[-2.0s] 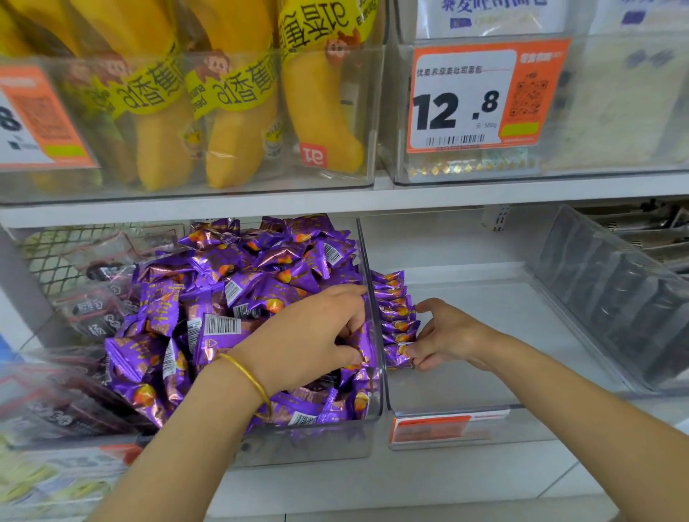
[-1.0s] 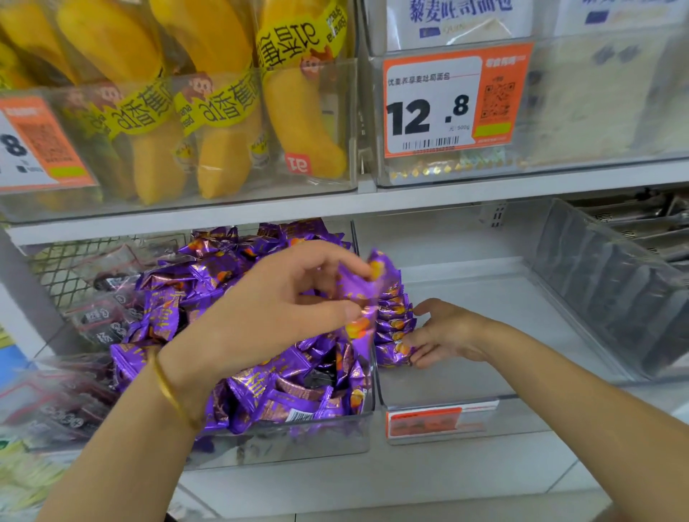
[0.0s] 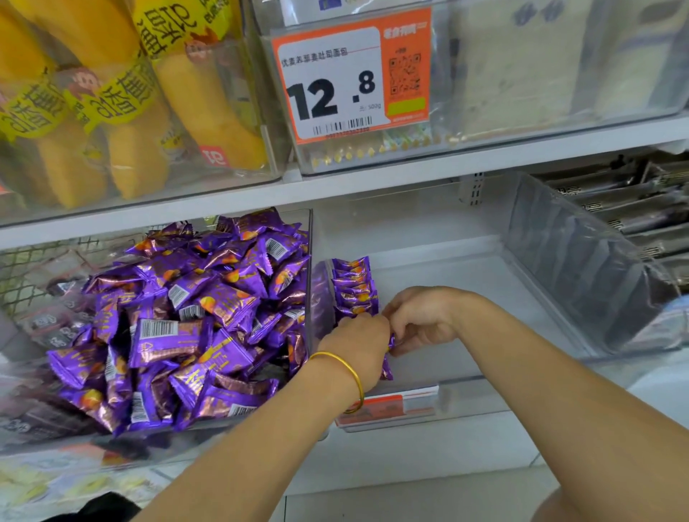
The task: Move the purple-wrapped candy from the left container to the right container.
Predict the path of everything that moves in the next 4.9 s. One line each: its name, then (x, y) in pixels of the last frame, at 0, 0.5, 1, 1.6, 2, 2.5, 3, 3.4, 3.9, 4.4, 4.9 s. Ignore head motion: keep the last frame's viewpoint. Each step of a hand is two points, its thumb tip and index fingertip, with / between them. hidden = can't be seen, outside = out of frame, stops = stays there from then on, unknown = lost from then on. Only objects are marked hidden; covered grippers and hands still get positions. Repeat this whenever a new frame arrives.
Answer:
purple-wrapped candy: (386, 364) (372, 370) (357, 376) (350, 377) (355, 378) (358, 386) (354, 384) (356, 385) (363, 387) (376, 398) (376, 398)
purple-wrapped candy: hidden hidden (367, 353) (360, 352) (362, 355) (359, 367) (358, 365) (362, 365) (366, 364) (361, 362) (368, 345)
left hand: (367, 355)/(375, 327) (368, 353)/(370, 319) (355, 311)/(352, 288) (328, 322)/(316, 282) (328, 322)/(317, 283) (328, 322)/(319, 279) (325, 322)/(317, 277) (341, 294)/(352, 283) (358, 343)/(376, 302) (357, 332)/(365, 301) (357, 354)/(356, 324)
right hand: (401, 338)/(381, 333) (384, 363)/(373, 351) (377, 363)/(376, 364) (364, 379)/(361, 369) (363, 373)/(369, 366) (370, 388)/(375, 350) (381, 367)/(377, 356) (386, 385)/(383, 362) (391, 385)/(389, 364) (382, 368)/(378, 358) (373, 347)/(383, 346)

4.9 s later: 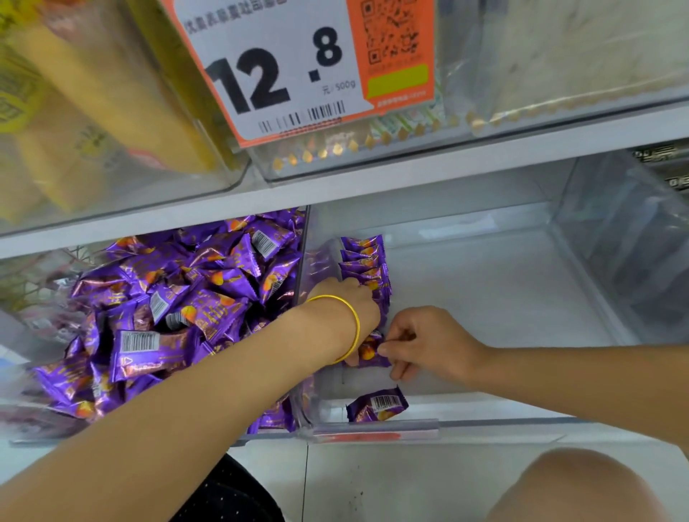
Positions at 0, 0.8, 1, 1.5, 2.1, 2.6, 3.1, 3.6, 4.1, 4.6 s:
purple-wrapped candy: (377, 406) (367, 384) (367, 377) (364, 383) stops
left hand: (361, 354)/(363, 316) (363, 349)/(362, 311) (361, 342)/(364, 306) (302, 316)/(313, 298) (266, 328)/(279, 309) (262, 329)/(275, 310) (265, 331)/(279, 313) (256, 329)/(271, 311) (286, 372)/(273, 338) (266, 337)/(252, 337)
right hand: (378, 349)/(387, 351) (378, 374)/(389, 367) (374, 361)/(388, 356) (379, 376)/(393, 370) (378, 387)/(399, 379) (381, 374)/(400, 381) (380, 377)/(403, 378) (380, 391)/(405, 380) (378, 380)/(404, 382) (377, 377)/(405, 378)

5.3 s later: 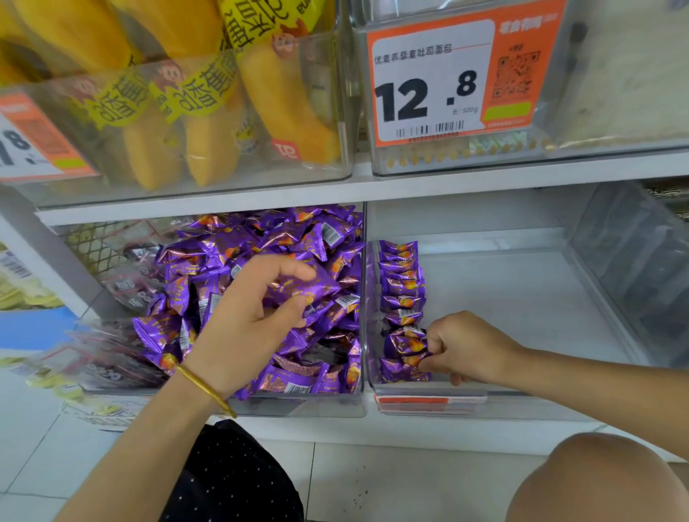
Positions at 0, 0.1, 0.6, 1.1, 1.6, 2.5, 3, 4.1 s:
purple-wrapped candy: (305, 282) (310, 266) (349, 279) (355, 263) (388, 262) (454, 369) (444, 369) (408, 375)
left hand: (310, 298)/(315, 274) (309, 293)/(305, 245) (355, 306)/(332, 295) (359, 292)/(345, 276) (392, 286)/(371, 270) (441, 382)/(434, 378) (419, 366)/(422, 343) (367, 312)/(380, 288)
right hand: (418, 364)/(444, 363) (417, 364)/(445, 363) (418, 365)/(441, 365) (417, 364)/(442, 366) (415, 363)/(441, 367) (432, 334)/(439, 365) (445, 374)/(444, 361) (419, 381)/(433, 383)

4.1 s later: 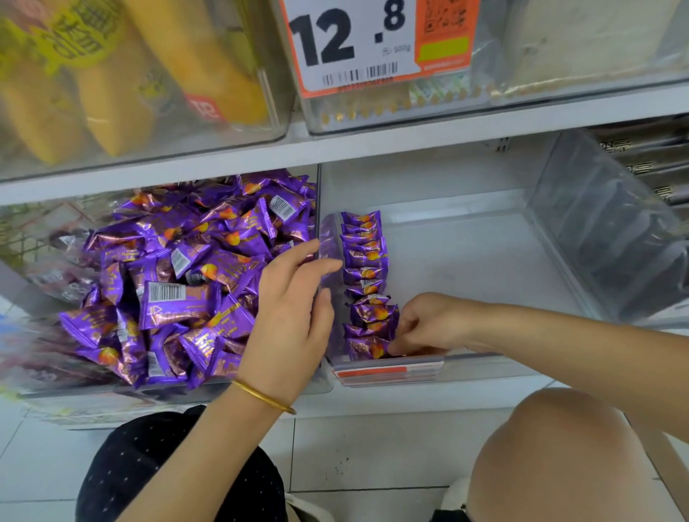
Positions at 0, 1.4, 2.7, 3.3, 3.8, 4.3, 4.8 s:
purple-wrapped candy: hidden hidden (191, 263) (176, 258) (194, 275) (192, 284) (246, 236)
purple-wrapped candy: (178, 303) (178, 303) hidden (263, 274) (265, 258) (256, 266) (284, 257)
left hand: (320, 287)/(334, 261) (321, 287)/(333, 264) (244, 346)/(217, 338) (247, 271)/(231, 276) (279, 297)/(276, 256) (239, 237)/(298, 264) (289, 277)/(290, 233)
right hand: (381, 352)/(396, 353) (392, 328)/(388, 334) (237, 247)/(233, 222) (302, 243)/(308, 199) (303, 268)/(318, 241) (298, 278)/(311, 249) (342, 233)/(351, 206)

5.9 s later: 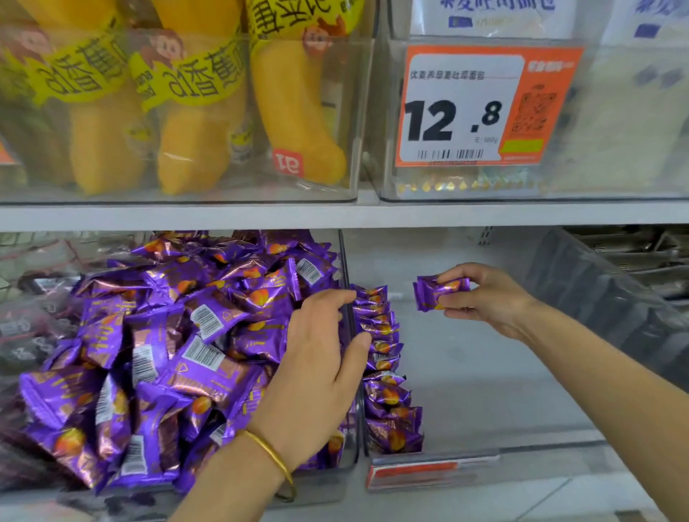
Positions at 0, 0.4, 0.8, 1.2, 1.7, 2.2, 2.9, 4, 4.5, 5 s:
purple-wrapped candy: (444, 286) (410, 293) (405, 292) stops
purple-wrapped candy: (433, 295) (410, 310) (411, 309) (414, 312) (411, 311) stops
purple-wrapped candies: hidden hidden hidden hidden (262, 314) (259, 321) (270, 323) (353, 333) (454, 323) (425, 336)
purple-wrapped candy: hidden hidden hidden hidden hidden (215, 313) (197, 300) (299, 326) (441, 310) (419, 322)
left hand: (373, 337)/(369, 294) (377, 341)/(374, 299) (374, 330)/(374, 301) (342, 328)/(351, 289) (190, 340)/(193, 308) (224, 335)/(221, 312) (223, 283)/(238, 263) (342, 348)/(330, 292) (352, 341)/(344, 281) (345, 340)/(342, 281)
right hand: (440, 305)/(438, 285) (421, 320)/(429, 287) (403, 314)/(420, 286) (411, 322)/(434, 283) (273, 309)/(264, 257) (235, 354)/(257, 290) (296, 352)/(284, 293) (357, 367)/(331, 290) (463, 335)/(449, 313) (430, 347)/(423, 328)

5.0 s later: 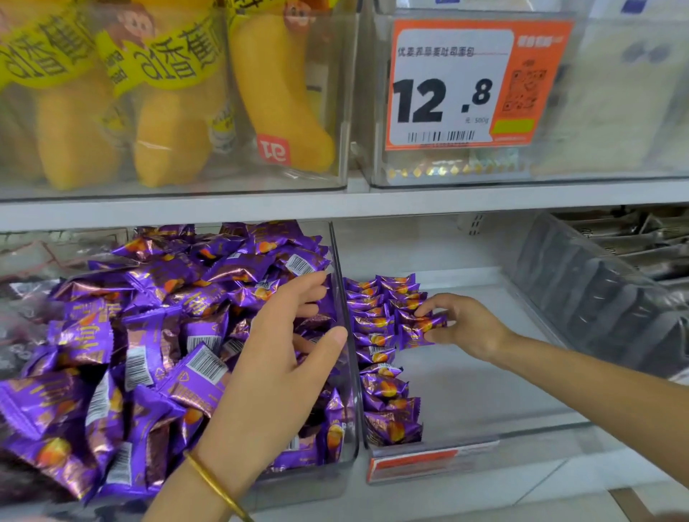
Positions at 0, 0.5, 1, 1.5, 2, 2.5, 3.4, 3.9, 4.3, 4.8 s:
purple-wrapped candies: (420, 326) (412, 327) (406, 333) (406, 333) hidden hidden hidden hidden hidden hidden
purple-wrapped candy: (413, 312) (409, 311) (398, 318) (398, 318) hidden hidden hidden hidden hidden hidden
purple-wrapped candy: hidden hidden (253, 414) (254, 420) (213, 337) (244, 308) (247, 351) (252, 335) stops
purple-wrapped candies: hidden hidden hidden hidden (292, 315) (324, 296) (316, 357) (324, 330) (316, 311) (319, 315)
left hand: (340, 332)/(335, 272) (342, 331)/(337, 275) (243, 298)/(247, 265) (284, 462)/(266, 390) (228, 346)/(225, 346) (231, 316)/(231, 309) (244, 320)/(276, 304) (277, 308)/(279, 290) (266, 318)/(267, 291) (308, 346)/(283, 291)
right hand: (425, 338)/(418, 319) (409, 335)/(415, 298) (408, 307)/(395, 271) (300, 375)/(260, 317) (298, 309)/(298, 297) (351, 291)/(327, 268) (313, 346)/(311, 324) (325, 322)/(307, 294) (338, 298)/(321, 277) (306, 325)/(308, 265)

